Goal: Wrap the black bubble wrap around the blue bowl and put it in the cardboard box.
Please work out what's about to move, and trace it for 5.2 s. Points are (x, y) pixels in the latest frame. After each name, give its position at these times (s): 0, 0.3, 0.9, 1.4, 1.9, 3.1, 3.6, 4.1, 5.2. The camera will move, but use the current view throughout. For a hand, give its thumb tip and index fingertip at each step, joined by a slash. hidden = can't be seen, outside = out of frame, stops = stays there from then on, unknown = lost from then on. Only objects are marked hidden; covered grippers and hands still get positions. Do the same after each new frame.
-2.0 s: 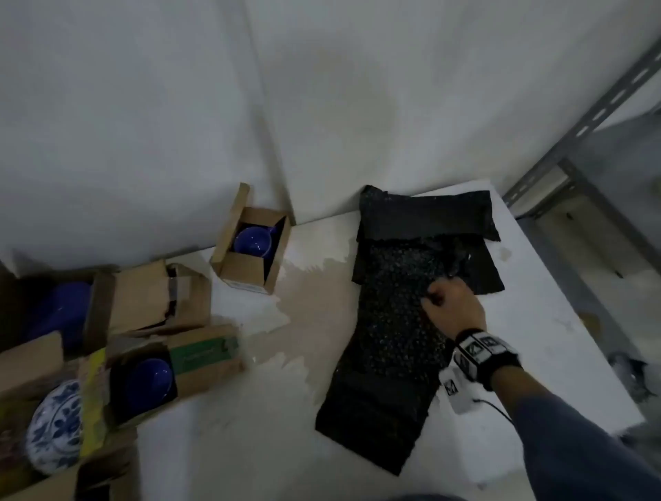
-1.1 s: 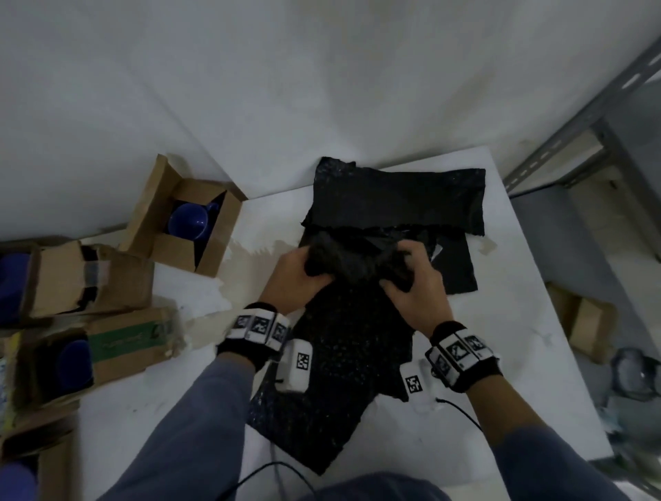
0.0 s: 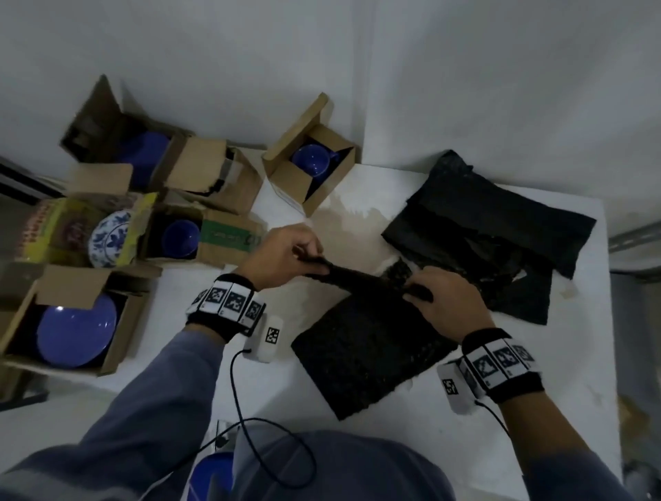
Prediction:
black bubble wrap sheet: (367, 284) (348, 280) (300, 350) (273, 366) (254, 376) (263, 350) (266, 346) (285, 347) (293, 347)
cardboard box with yellow-lined lid: (81, 325) (81, 325) (61, 327) (131, 334) (177, 332) (213, 358) (225, 353) stops
shallow blue bowl: (76, 329) (76, 329) (93, 325) (169, 323) (212, 321) hidden hidden hidden hidden
left hand: (325, 270)/(313, 262) (263, 282)/(256, 279) (119, 329)/(114, 317) (186, 333)/(194, 323) (227, 331)/(237, 321) (227, 336)/(224, 308) (225, 318)/(227, 288) (249, 380)/(267, 323) (254, 369)/(273, 312)
right hand: (404, 298)/(406, 290) (386, 283)/(382, 272) (322, 371)/(311, 342) (289, 362)/(278, 350) (252, 345)/(263, 344) (300, 373)/(287, 372) (296, 401)/(293, 373) (315, 381)/(320, 318) (323, 383)/(327, 315)

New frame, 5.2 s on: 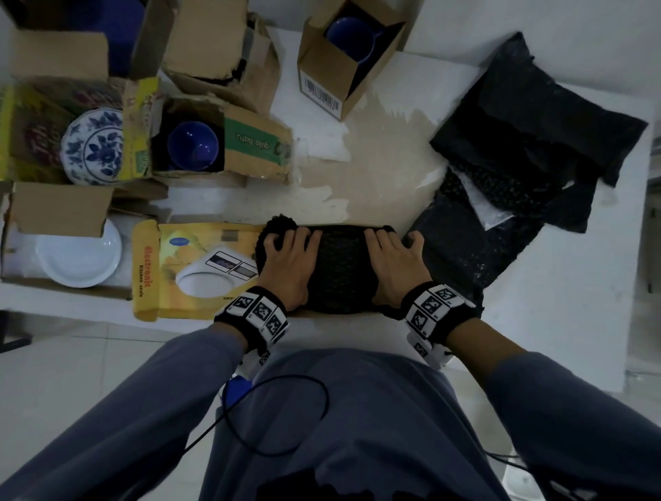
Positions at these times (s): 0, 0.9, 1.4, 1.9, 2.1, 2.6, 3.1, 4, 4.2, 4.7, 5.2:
left hand: (299, 293)/(313, 234) (302, 294)/(314, 233) (316, 305)/(347, 239) (327, 307)/(344, 246) (322, 310)/(346, 246) (324, 311)/(341, 256) (324, 311)/(338, 261) (325, 311)/(336, 262) (323, 311)/(335, 263) (318, 308)/(331, 265) (337, 311)/(342, 258)
right hand: (374, 301)/(374, 235) (378, 293)/(375, 236) (376, 297)/(371, 233) (371, 304)/(360, 238) (376, 300)/(358, 241) (384, 306)/(368, 314) (375, 319)/(377, 310) (367, 343)/(371, 314) (373, 320)/(379, 316) (377, 297)/(374, 233) (377, 300)/(379, 236)

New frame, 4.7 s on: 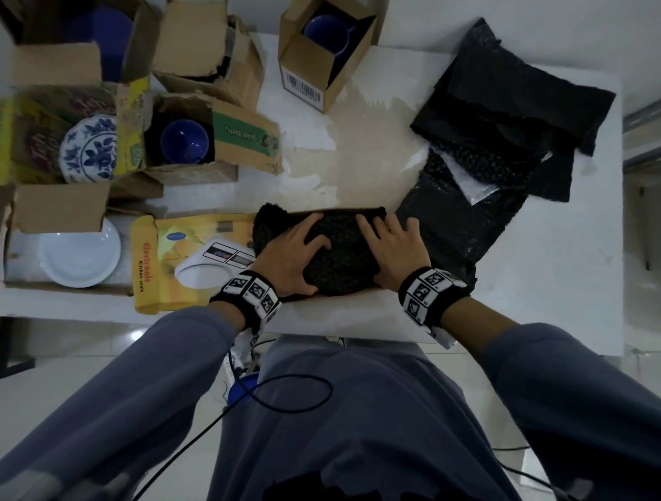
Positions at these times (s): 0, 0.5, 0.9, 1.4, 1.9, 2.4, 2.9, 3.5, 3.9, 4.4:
black bubble wrap sheet: (333, 252) (336, 252) (338, 252) (338, 252) (343, 236) (343, 238) (340, 240) (342, 236) (344, 233) (337, 242)
cardboard box with yellow-lined lid: (305, 256) (305, 256) (305, 256) (323, 262) (335, 258) (333, 258) (329, 256) (331, 252) (333, 247) (324, 253)
left hand: (316, 291)/(325, 249) (334, 291)/(335, 241) (329, 296)/(339, 236) (302, 227)/(327, 213) (298, 234)/(308, 215) (334, 238)/(347, 178) (329, 238)/(341, 182) (329, 242)/(344, 175) (340, 235)/(348, 200) (307, 222)/(335, 207)
right hand: (372, 277)/(364, 214) (373, 280)/(370, 217) (370, 278)/(367, 214) (390, 247)/(382, 216) (396, 198)/(390, 183) (383, 238)/(385, 193) (364, 238)/(378, 200) (355, 239)/(382, 196) (380, 226)/(378, 204) (397, 231)/(394, 226)

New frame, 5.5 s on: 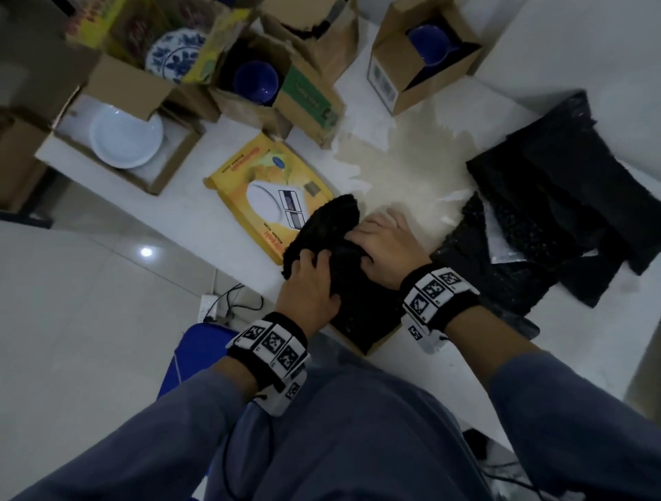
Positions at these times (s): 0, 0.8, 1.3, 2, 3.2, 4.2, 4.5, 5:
black bubble wrap sheet: (349, 274) (346, 282) (350, 284) (349, 286) (349, 290) (350, 282) stops
left hand: (338, 295)/(327, 256) (337, 297)/(320, 255) (304, 271)/(304, 242) (352, 302)/(317, 262) (358, 292)/(328, 243) (317, 310)/(325, 293) (313, 304)/(322, 288) (305, 274)/(288, 250)
right hand: (369, 260)/(350, 240) (353, 279)/(342, 229) (358, 233)/(338, 201) (354, 269)/(358, 244) (347, 278)/(338, 237) (346, 310)/(361, 233) (338, 325)/(354, 241) (342, 266)/(352, 221)

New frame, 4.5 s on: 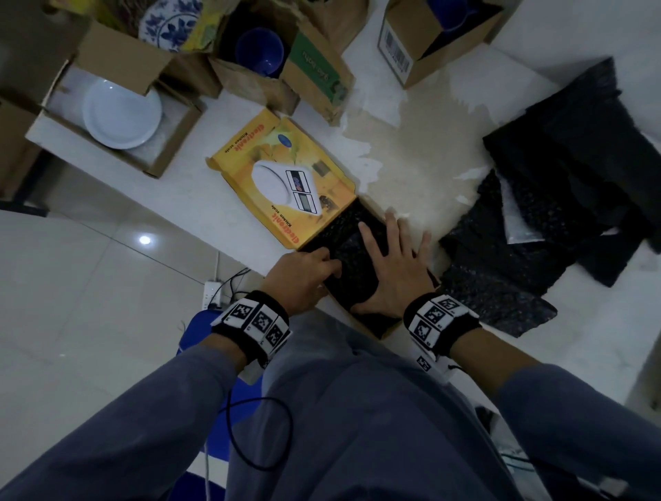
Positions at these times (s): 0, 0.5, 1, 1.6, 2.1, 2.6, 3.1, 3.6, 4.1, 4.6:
cardboard box with yellow-lined lid: (343, 246) (343, 242) (338, 231) (392, 271) (409, 277) (404, 281) (404, 277) (383, 262) (363, 227) (366, 227)
left hand: (325, 288)/(334, 272) (317, 259)/(298, 233) (291, 239)/(293, 228) (332, 284)/(357, 205) (341, 280)/(424, 215) (341, 282)/(412, 235) (358, 301)/(426, 268) (340, 290)/(404, 256) (336, 279)/(391, 223) (387, 273)/(427, 220)
right hand: (352, 309)/(366, 223) (355, 249)/(365, 202) (345, 186)/(334, 181) (411, 230)/(397, 210) (482, 273)/(461, 263) (430, 320)/(447, 314) (410, 321)/(453, 325) (389, 308)/(426, 308) (380, 275)/(409, 263) (381, 285)/(394, 282)

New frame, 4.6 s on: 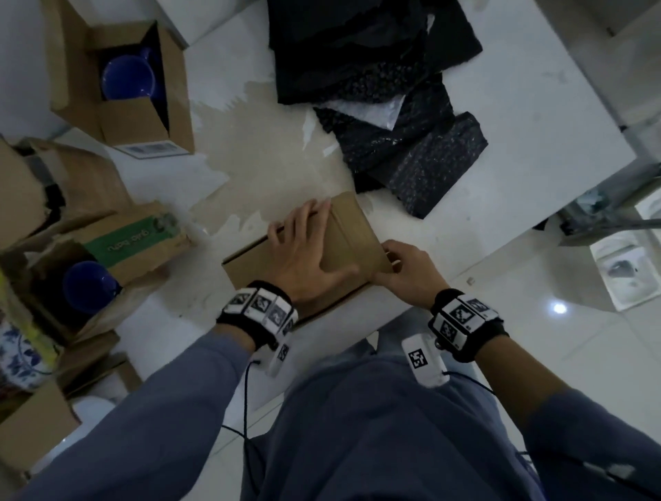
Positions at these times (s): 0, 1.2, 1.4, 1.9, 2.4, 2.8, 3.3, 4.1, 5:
cardboard box with yellow-lined lid: (308, 260) (319, 264) (319, 265) (320, 263) (310, 266) (311, 267) (306, 268) (275, 228) (273, 224)
left hand: (360, 267)/(328, 201) (345, 213)/(353, 186) (346, 213)/(353, 189) (345, 214)/(346, 189) (345, 216)/(338, 206) (347, 208)/(338, 207) (347, 222)/(337, 197) (300, 286)/(269, 246) (303, 293)/(266, 253)
right hand: (369, 275)/(372, 259) (372, 274)/(374, 280) (372, 273)/(373, 280) (368, 275)/(374, 252) (369, 276)/(381, 260) (356, 278)/(373, 273) (359, 279)/(366, 272) (349, 229)/(319, 195) (347, 235)/(308, 203)

